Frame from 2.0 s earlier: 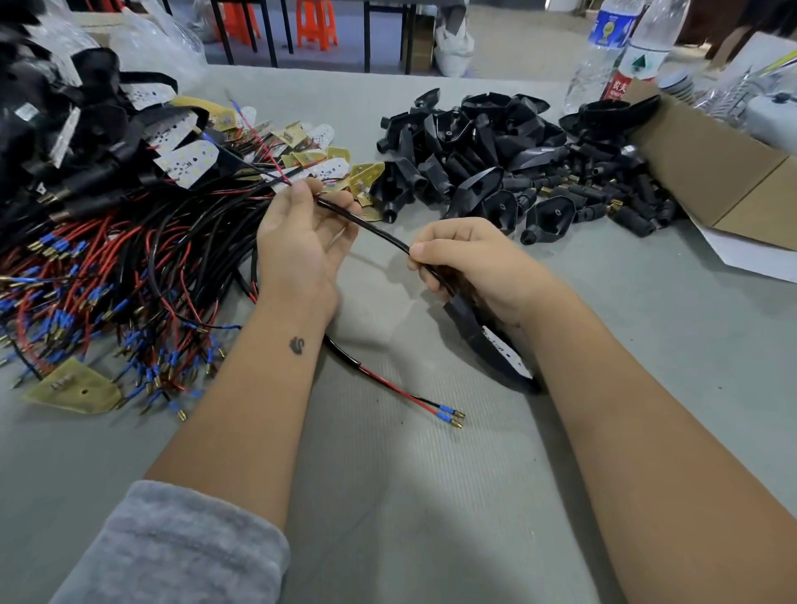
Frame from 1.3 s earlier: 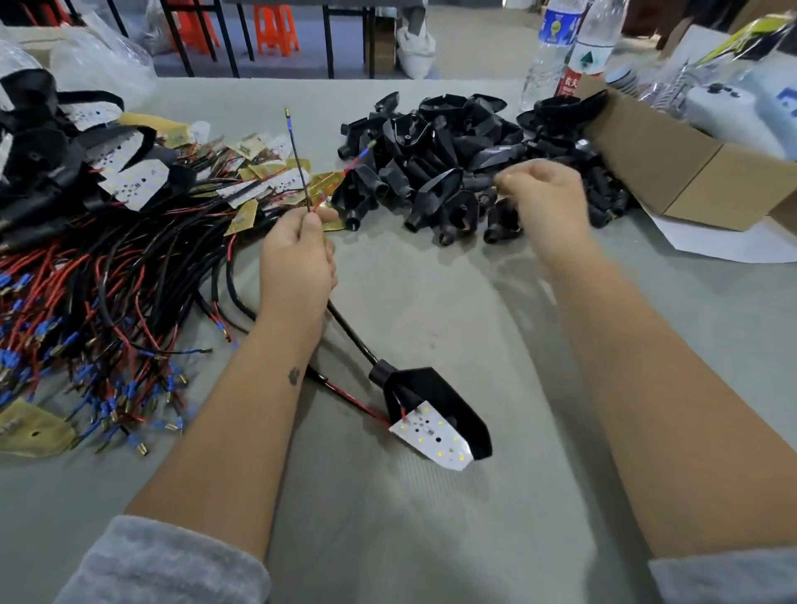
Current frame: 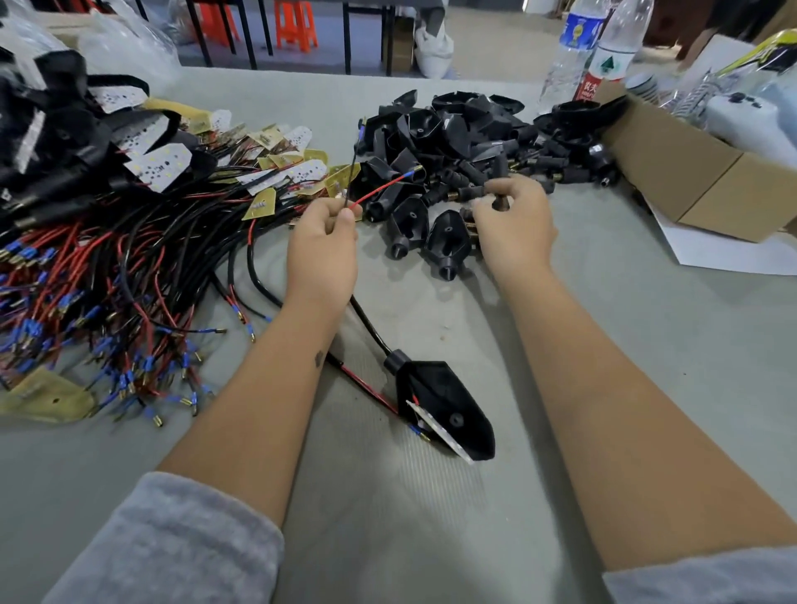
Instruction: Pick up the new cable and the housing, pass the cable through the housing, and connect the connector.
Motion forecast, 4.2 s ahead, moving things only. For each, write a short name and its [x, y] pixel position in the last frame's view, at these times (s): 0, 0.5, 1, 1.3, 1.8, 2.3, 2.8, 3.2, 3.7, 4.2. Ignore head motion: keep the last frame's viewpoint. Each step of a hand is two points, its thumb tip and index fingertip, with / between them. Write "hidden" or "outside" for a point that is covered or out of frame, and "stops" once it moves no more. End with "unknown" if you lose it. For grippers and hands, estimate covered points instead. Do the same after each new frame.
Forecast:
black lamp housing with LED board and cable: [441, 405] [447, 414] [451, 415] [452, 417] [454, 418] [455, 419] [457, 421] [462, 428] [465, 432] [460, 435]
black cylindrical connector: [501, 203] [386, 195] [397, 197] [438, 199] [436, 195] [431, 199] [405, 208] [379, 220] [389, 221] [398, 208]
left hand: [340, 208]/[360, 208] [306, 234]/[317, 212] [347, 198]/[352, 222] [360, 206]/[364, 222] [376, 203]/[379, 213] [374, 204]/[376, 216] [377, 206]/[380, 229] [349, 212]/[360, 212] [361, 208]/[376, 218] [326, 199]/[342, 185]
right hand: [483, 196]/[481, 182] [394, 222]/[402, 200] [411, 198]/[408, 191] [441, 198]/[443, 192] [452, 176]/[425, 196] [446, 177]/[425, 198] [415, 190]/[408, 196] [391, 216]/[384, 210] [404, 198]/[381, 209] [433, 185]/[400, 188]

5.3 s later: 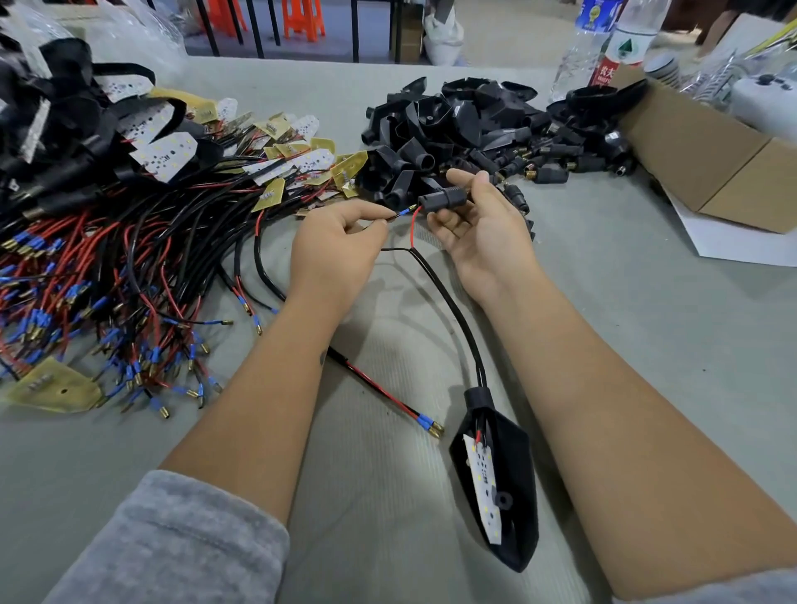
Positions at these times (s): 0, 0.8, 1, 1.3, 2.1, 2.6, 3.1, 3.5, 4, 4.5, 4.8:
black lamp housing with LED board and cable: [496, 479] [497, 476] [498, 476] [500, 475] [501, 478] [503, 474] [496, 464] [498, 463] [491, 442] [488, 440] [476, 418]
black cylindrical connector: [443, 198] [443, 199] [440, 198] [435, 199] [421, 205] [419, 202] [420, 192] [413, 200] [414, 201] [437, 191] [425, 200]
left hand: [381, 221]/[398, 214] [387, 226]/[406, 222] [382, 219]/[401, 219] [380, 214]/[397, 213] [386, 214]/[399, 210] [383, 205]/[386, 214] [379, 200]/[379, 196] [385, 215]/[394, 211] [396, 215]/[399, 207] [404, 222]/[413, 222] [399, 216]/[407, 213]
right hand: [476, 178]/[444, 178] [475, 175]/[445, 175] [475, 175]/[444, 174] [468, 174]/[437, 177] [445, 185]/[418, 188] [430, 191]/[425, 175] [434, 194]/[437, 171] [424, 194]/[429, 182] [425, 193]/[424, 185] [453, 177]/[444, 163] [437, 178]/[425, 183]

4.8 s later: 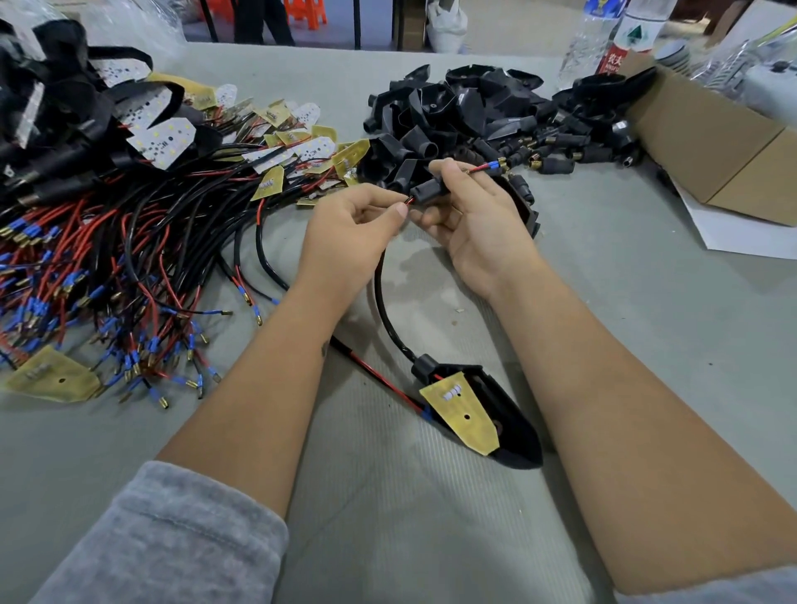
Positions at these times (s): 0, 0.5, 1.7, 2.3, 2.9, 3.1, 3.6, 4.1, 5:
black lamp housing with LED board and cable: [478, 411] [460, 396] [419, 365] stops
black cylindrical connector: [428, 189] [429, 184] [434, 196] [428, 191] [420, 195] [415, 194] [419, 199] [404, 206] [380, 228]
left hand: [402, 206]/[410, 203] [403, 207]/[399, 195] [400, 212]/[405, 209] [395, 208]/[402, 212] [390, 208]/[395, 214] [380, 198]/[384, 221] [399, 208]/[402, 203] [385, 205]/[381, 201] [368, 165]/[384, 155]
right hand: [441, 166]/[428, 171] [454, 164]/[427, 165] [466, 168]/[444, 177] [463, 158]/[438, 164] [451, 163]/[426, 168] [446, 163]/[425, 162] [431, 177]/[419, 182] [413, 193]/[409, 191] [379, 207]/[387, 230]

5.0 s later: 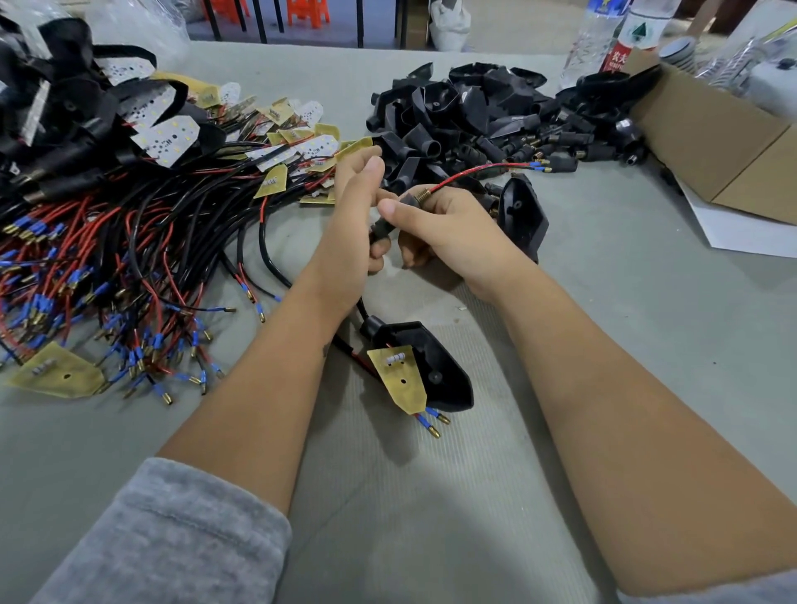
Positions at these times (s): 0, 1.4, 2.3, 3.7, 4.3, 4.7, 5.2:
black lamp housing with LED board and cable: [418, 364] [391, 296] [394, 224] [388, 202] [396, 210] [401, 220] [385, 218]
black cylindrical connector: [384, 227] [426, 205] [455, 176] [465, 174] [462, 167] [456, 163] [449, 182]
left hand: [372, 163]/[387, 154] [411, 210]/[426, 241] [405, 206]/[395, 190] [397, 219]/[387, 169] [402, 212]/[410, 196] [406, 194]/[417, 208] [383, 203]/[395, 213]
right hand: [382, 205]/[390, 228] [421, 175]/[425, 204] [462, 151]/[442, 174] [421, 193]/[450, 166] [405, 218]/[452, 168] [412, 223]/[438, 171] [483, 166]/[467, 169]

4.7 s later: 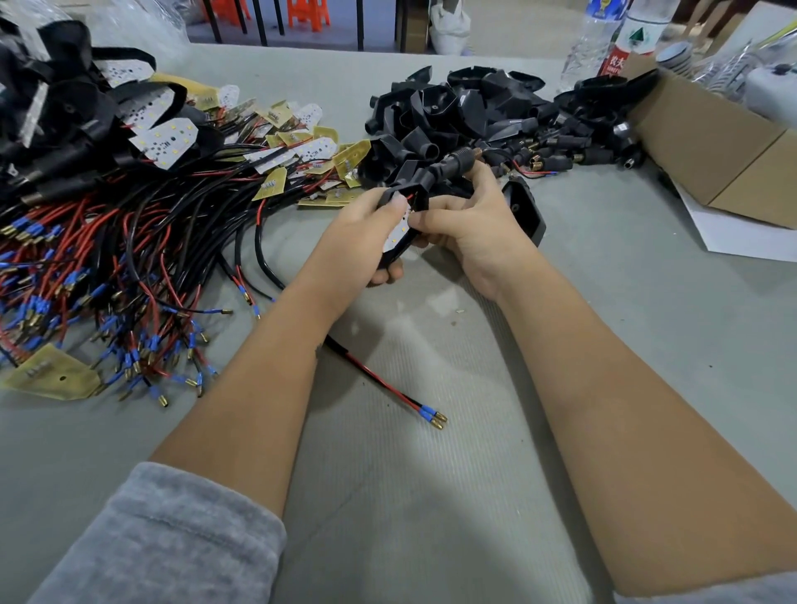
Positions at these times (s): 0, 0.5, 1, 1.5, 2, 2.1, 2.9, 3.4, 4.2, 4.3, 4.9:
black lamp housing with LED board and cable: [398, 222] [382, 220] [357, 196] [311, 183] [285, 163] [292, 164] [281, 98] [266, 90] [67, 68] [71, 61] [81, 69]
black cylindrical connector: [453, 166] [446, 185] [436, 182] [395, 185] [356, 191] [347, 193] [284, 129] [188, 150] [108, 152] [98, 152] [42, 153]
red and black cable with LED board: [335, 346] [335, 346] [335, 346] [335, 346] [335, 346] [335, 346] [335, 346] [335, 346] [335, 346] [335, 346] [283, 329]
left hand: [403, 197]/[414, 210] [380, 205]/[393, 215] [322, 192]/[331, 188] [298, 180]/[298, 179] [287, 180]/[294, 176] [318, 185]/[334, 188] [291, 150]/[306, 125] [157, 152]/[198, 150] [13, 129]/outside [66, 123]/[54, 87] [259, 219]/[278, 169]
right hand: [409, 226]/[436, 173] [480, 169]/[464, 171] [483, 173]/[484, 172] [444, 189]/[446, 178] [409, 215]/[384, 218] [389, 225]/[367, 226] [389, 220]/[374, 196] [267, 81]/[275, 103] [304, 152]/[282, 154] [356, 179]/[333, 177] [387, 215]/[368, 219]

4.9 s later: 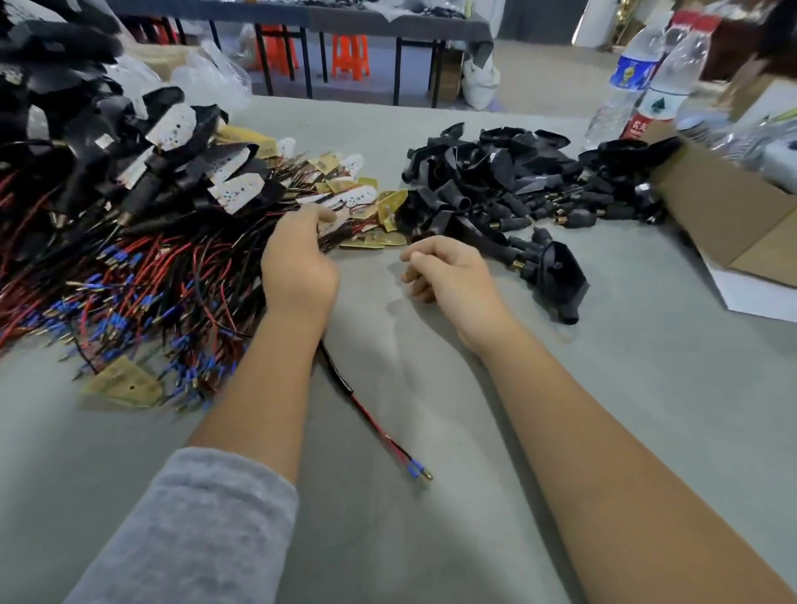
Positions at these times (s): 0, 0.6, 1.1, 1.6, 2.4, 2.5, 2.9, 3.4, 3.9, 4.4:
red and black cable with LED board: [329, 359] [377, 353] [423, 316] [406, 258] [424, 253] [424, 253] [428, 255] stops
left hand: [305, 256]/[325, 213] [420, 250]/[406, 209] [441, 299]/[450, 290] [414, 258]/[427, 258] [415, 264]/[424, 256] [417, 265]/[429, 260] [418, 263]/[425, 273] [425, 255]/[431, 269] [427, 255]/[437, 262] [415, 242]/[416, 271]
right hand: [419, 259]/[403, 262] [428, 235]/[434, 236] [502, 217]/[506, 221] [472, 241]/[472, 215] [495, 225]/[494, 229] [494, 224]/[492, 227] [481, 227]/[480, 234] [469, 229]/[469, 232] [487, 219]/[489, 226] [486, 221]/[470, 226]

